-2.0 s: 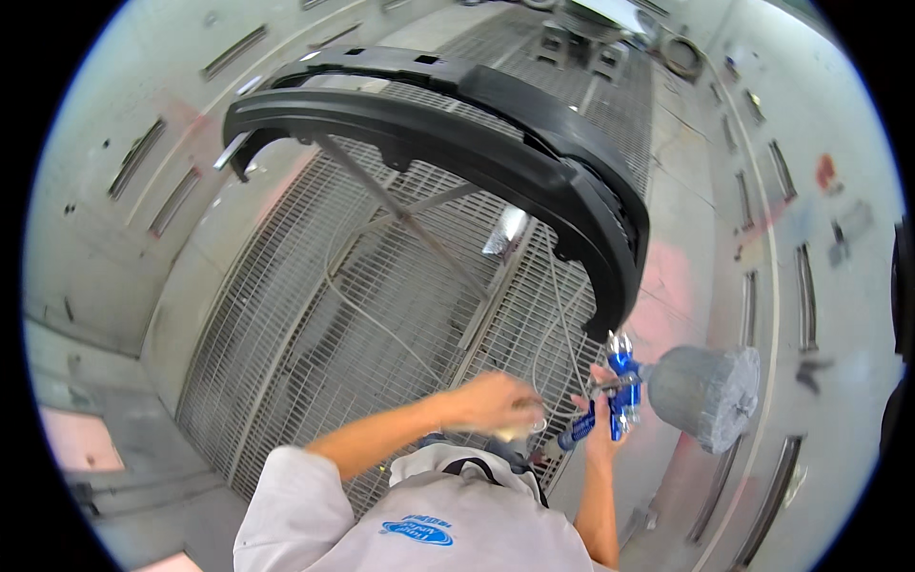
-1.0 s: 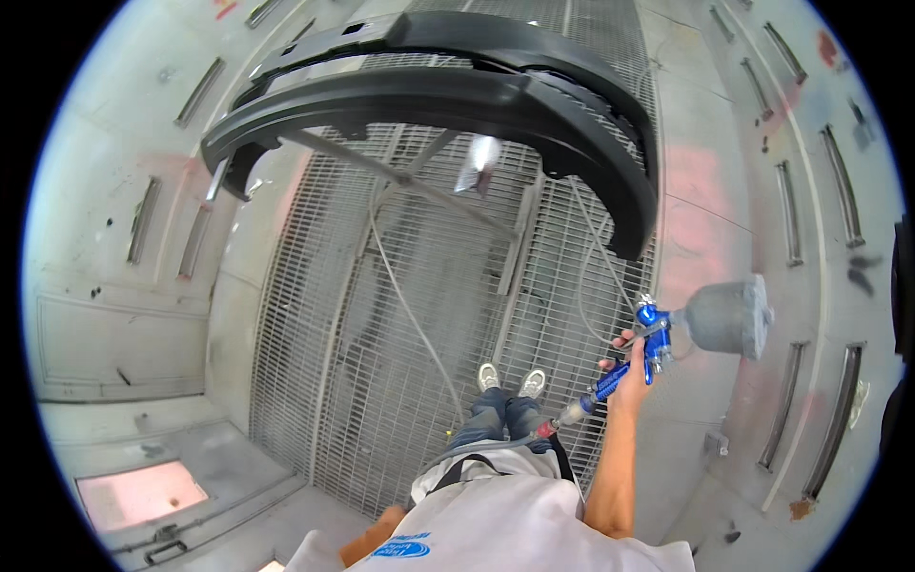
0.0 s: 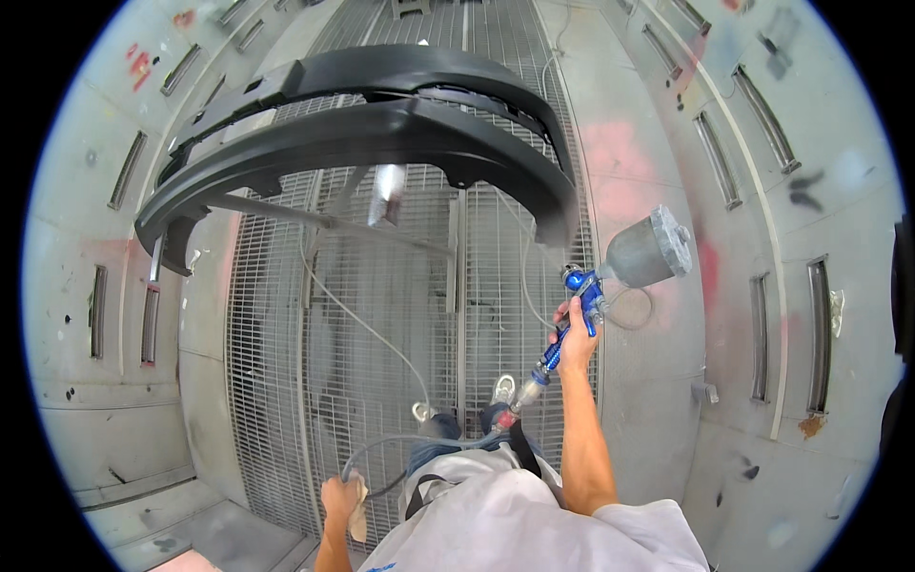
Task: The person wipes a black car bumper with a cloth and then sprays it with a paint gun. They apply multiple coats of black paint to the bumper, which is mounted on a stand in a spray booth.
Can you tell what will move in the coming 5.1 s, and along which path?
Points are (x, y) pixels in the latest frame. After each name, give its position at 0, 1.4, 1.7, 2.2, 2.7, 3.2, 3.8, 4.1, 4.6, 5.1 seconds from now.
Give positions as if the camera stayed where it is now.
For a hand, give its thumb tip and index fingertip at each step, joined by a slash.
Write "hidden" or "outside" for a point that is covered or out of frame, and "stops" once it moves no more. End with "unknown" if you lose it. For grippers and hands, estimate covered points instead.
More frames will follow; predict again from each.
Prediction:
blue paint spray gun with gray cup: (588, 290) (131, 257) (120, 273) (147, 311) (160, 309) (150, 284) (88, 240) (102, 224) (127, 225) (112, 197)
pale yellow wiping cloth: (357, 515) (226, 453) (211, 452) (193, 432) (179, 416) (168, 402) (154, 374) (155, 371) (152, 377) (148, 363)
long gray air hose: (407, 438) (189, 407) (174, 404) (186, 383) (175, 380) (160, 373) (124, 359) (126, 350) (133, 338) (125, 335)
left hand: (355, 475)/(345, 487) (218, 444)/(221, 450) (205, 444)/(207, 449) (207, 404)/(208, 406) (184, 402)/(187, 404) (166, 396)/(169, 397) (155, 365)/(158, 361) (156, 362)/(159, 358) (152, 370)/(155, 368) (148, 357)/(151, 354)
right hand: (577, 299)/(568, 306) (135, 274)/(139, 269) (122, 288)/(126, 280) (158, 326)/(144, 301) (167, 325)/(160, 301) (150, 298)/(156, 279) (93, 256)/(99, 256) (101, 237)/(109, 235) (127, 233)/(130, 234) (114, 206)/(116, 211)

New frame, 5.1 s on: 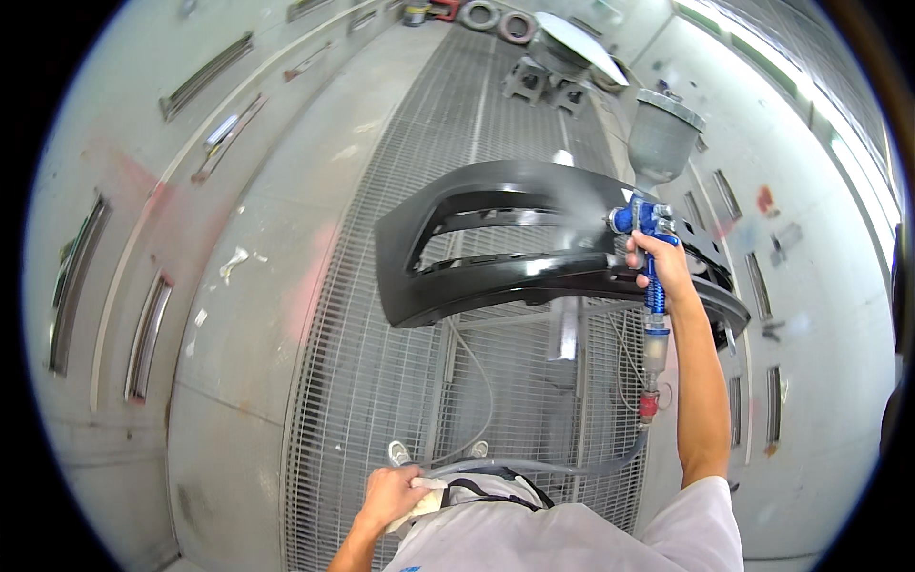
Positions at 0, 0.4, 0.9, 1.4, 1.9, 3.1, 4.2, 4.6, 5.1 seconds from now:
blue paint spray gun with gray cup: (643, 217) (753, 274) (769, 288) (789, 309) (786, 315) (758, 335) (754, 386) (680, 430) (448, 429)
pale yellow wiping cloth: (425, 498) (513, 492) (626, 459) (659, 422) (678, 397) (719, 410) (649, 524) (600, 555) (407, 557)
long gray air hose: (529, 465) (637, 456) (715, 428) (730, 399) (741, 388) (747, 391) (690, 488) (641, 506) (483, 495)
left hand: (427, 488)/(424, 478) (526, 477)/(521, 466) (629, 449)/(628, 439) (666, 415)/(661, 409) (682, 392)/(680, 387) (718, 404)/(714, 399) (651, 516)/(643, 514) (598, 550)/(587, 550) outside/(454, 568)
right hand: (636, 233)/(634, 244) (743, 283)/(738, 289) (770, 297)/(765, 300) (785, 314)/(780, 316) (783, 318)/(779, 324) (759, 340)/(755, 343) (761, 397)/(745, 386) (693, 439)/(666, 438) (485, 449)/(445, 450)

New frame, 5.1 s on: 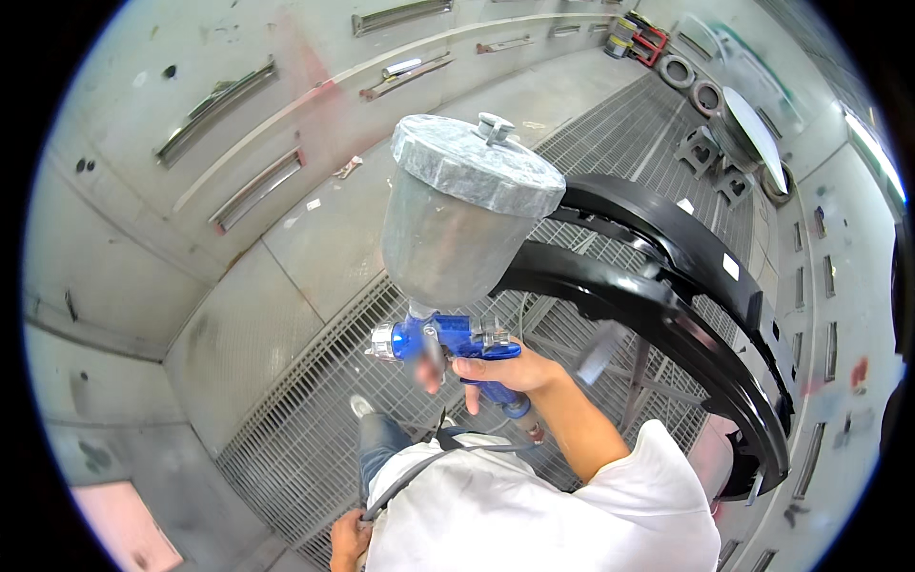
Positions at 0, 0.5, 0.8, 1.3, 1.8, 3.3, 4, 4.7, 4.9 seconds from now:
blue paint spray gun with gray cup: (436, 332) (427, 125) (495, 102) (342, 43) (210, 94) (345, 199) (457, 223) (385, 297) (383, 284)
pale yellow wiping cloth: (334, 471) (227, 276) (338, 135) (381, 97) (416, 119) (466, 72) (477, 93) (490, 121) (482, 128)
long gray air hose: (436, 456) (319, 240) (378, 132) (369, 85) (359, 111) (416, 106) (443, 139) (428, 158) (431, 165)
left hand: (368, 527)/(365, 516) (233, 269)/(237, 261) (343, 136)/(348, 128) (389, 98)/(394, 99) (424, 134)/(432, 135) (474, 78)/(480, 77) (482, 102)/(487, 101) (495, 130)/(498, 130) (487, 135)/(491, 135)
right hand: (453, 368)/(423, 354) (412, 136)/(408, 132) (474, 103)/(480, 109) (336, 36)/(348, 59) (231, 89)/(220, 110) (344, 189)/(355, 196) (453, 217)/(454, 216) (379, 288)/(392, 289) (382, 273)/(391, 284)

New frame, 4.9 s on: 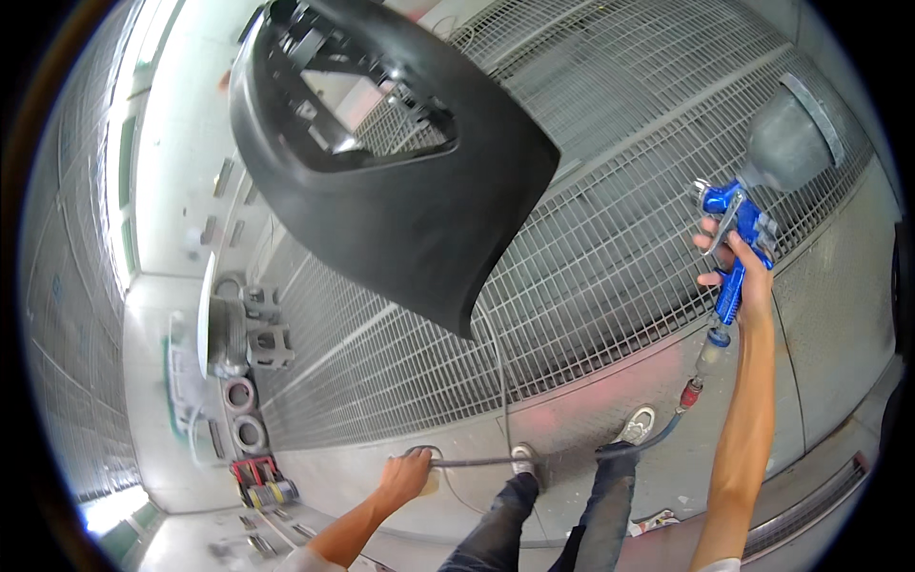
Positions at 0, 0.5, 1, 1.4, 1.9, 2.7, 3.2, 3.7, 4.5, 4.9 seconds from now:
blue paint spray gun with gray cup: (735, 207) (523, 427) (548, 421) (418, 417) (594, 314) (339, 385) (403, 406) (250, 332) (170, 80) (132, 127)
pale yellow wiping cloth: (429, 482) (400, 470) (330, 471) (330, 491) (323, 492) (244, 409) (232, 339) (217, 276) (235, 201) (227, 204)
long gray air hose: (550, 458) (445, 501) (374, 489) (366, 530) (365, 479) (266, 385) (274, 304) (223, 278) (201, 192) (189, 210)
left hand: (428, 466)/(423, 463) (399, 455)/(396, 450) (332, 459)/(331, 447) (334, 481)/(333, 471) (323, 474)/(323, 462) (244, 394)/(242, 388) (236, 321)/(237, 315) (218, 259)/(220, 251) (237, 185)/(241, 180) (231, 189)/(235, 184)
right hand: (736, 229)/(718, 215) (504, 452)/(514, 443) (524, 438)/(534, 431) (408, 448)/(417, 434) (568, 370)/(578, 360) (330, 385)/(334, 381) (393, 393)/(398, 397) (249, 332)/(255, 326) (172, 89)/(181, 88) (128, 128)/(142, 132)

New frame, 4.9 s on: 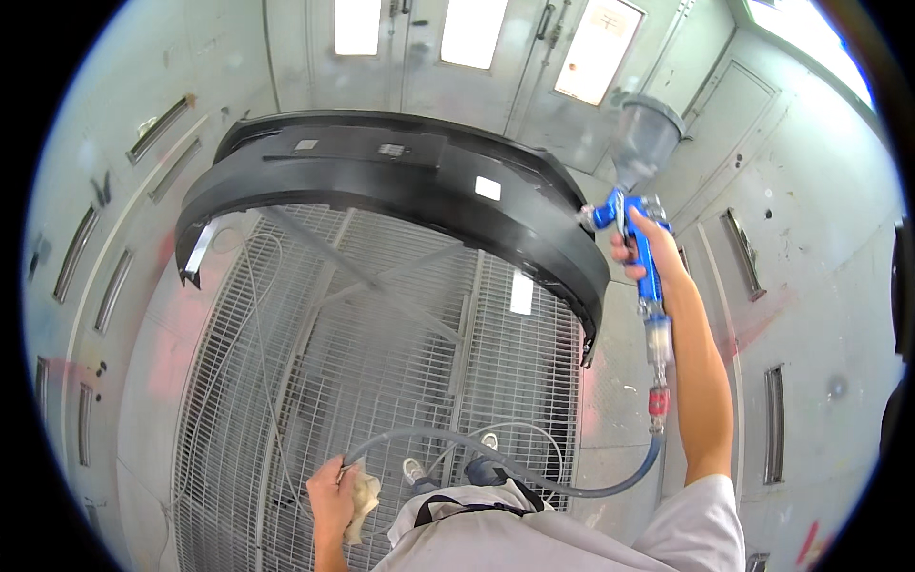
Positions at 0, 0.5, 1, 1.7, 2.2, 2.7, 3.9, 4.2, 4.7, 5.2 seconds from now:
blue paint spray gun with gray cup: (628, 209) (702, 272) (625, 147) (670, 253) (645, 214) (519, 97) (193, 116) (165, 151) (298, 93) (583, 268)
pale yellow wiping cloth: (363, 500) (465, 471) (431, 478) (497, 440) (473, 443) (323, 445) (133, 394) (119, 371) (131, 371) (158, 389)
long gray air hose: (493, 455) (589, 429) (599, 385) (612, 377) (579, 354) (431, 335) (151, 287) (143, 307) (153, 326) (239, 354)
left hand: (354, 472)/(345, 461) (466, 442)/(457, 431) (419, 446)/(406, 438) (491, 409)/(479, 400) (464, 412)/(447, 405) (312, 416)/(298, 409) (127, 374)/(128, 370) (117, 352)/(119, 350) (137, 352)/(138, 350) (166, 372)/(167, 367)
right hand: (632, 207)/(619, 224) (693, 270)/(690, 283) (636, 141)/(620, 156) (675, 258)/(664, 263) (640, 215)/(637, 224) (515, 96)/(509, 109) (185, 121)/(191, 129) (161, 151)/(167, 161) (292, 88)/(301, 106) (558, 264)/(560, 268)

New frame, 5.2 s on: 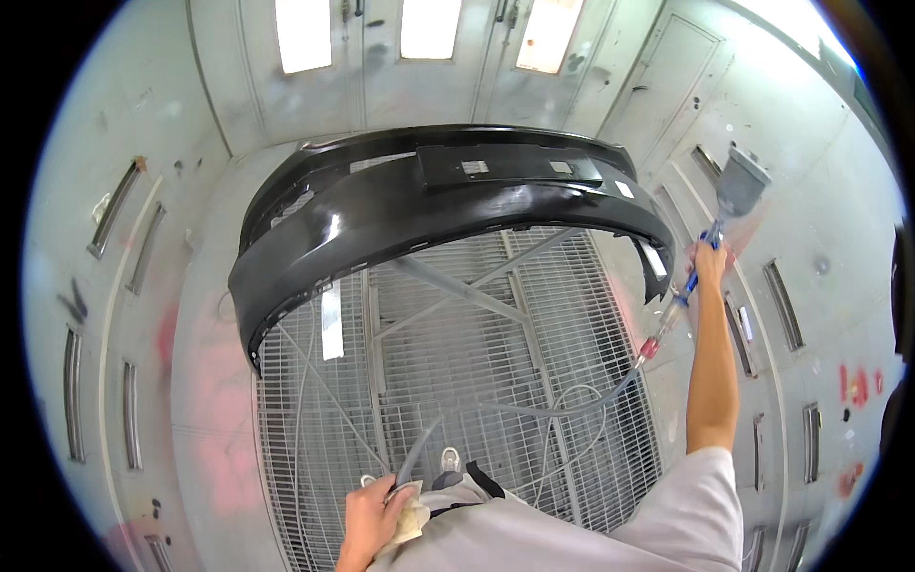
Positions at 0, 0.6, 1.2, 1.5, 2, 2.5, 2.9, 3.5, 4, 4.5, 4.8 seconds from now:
blue paint spray gun with gray cup: (713, 239) (420, 275) (240, 293) (309, 149) (213, 221) (199, 241) (194, 277) (195, 384) (277, 376) (255, 430) (246, 421)
pale yellow wiping cloth: (410, 518) (327, 553) outside (245, 545) (173, 493) (148, 464) (133, 472) (152, 505) (172, 515) (218, 542) (211, 542)
long gray air hose: (508, 409) (379, 487) (278, 517) (251, 454) (196, 414) (168, 412) (155, 448) (188, 493) (197, 485) (241, 499) (231, 495)
left hand: (410, 492)/(398, 487) (318, 526)/(307, 518) (242, 557)/(238, 550) (233, 523)/(233, 518) (165, 474)/(164, 471) (147, 445)/(147, 439) (134, 457)/(136, 453) (155, 491)/(157, 486) (175, 500)/(178, 493) (221, 532)/(225, 526) (214, 533)/(217, 529)
right hand: (698, 239)/(697, 241) (411, 314)/(420, 287) (241, 326)/(245, 316) (304, 174)/(314, 167) (214, 238)/(217, 237) (194, 264)/(207, 245) (192, 304)/(200, 296) (205, 415)/(203, 385) (273, 397)/(279, 363) (264, 449)/(254, 422) (257, 444)/(246, 416)

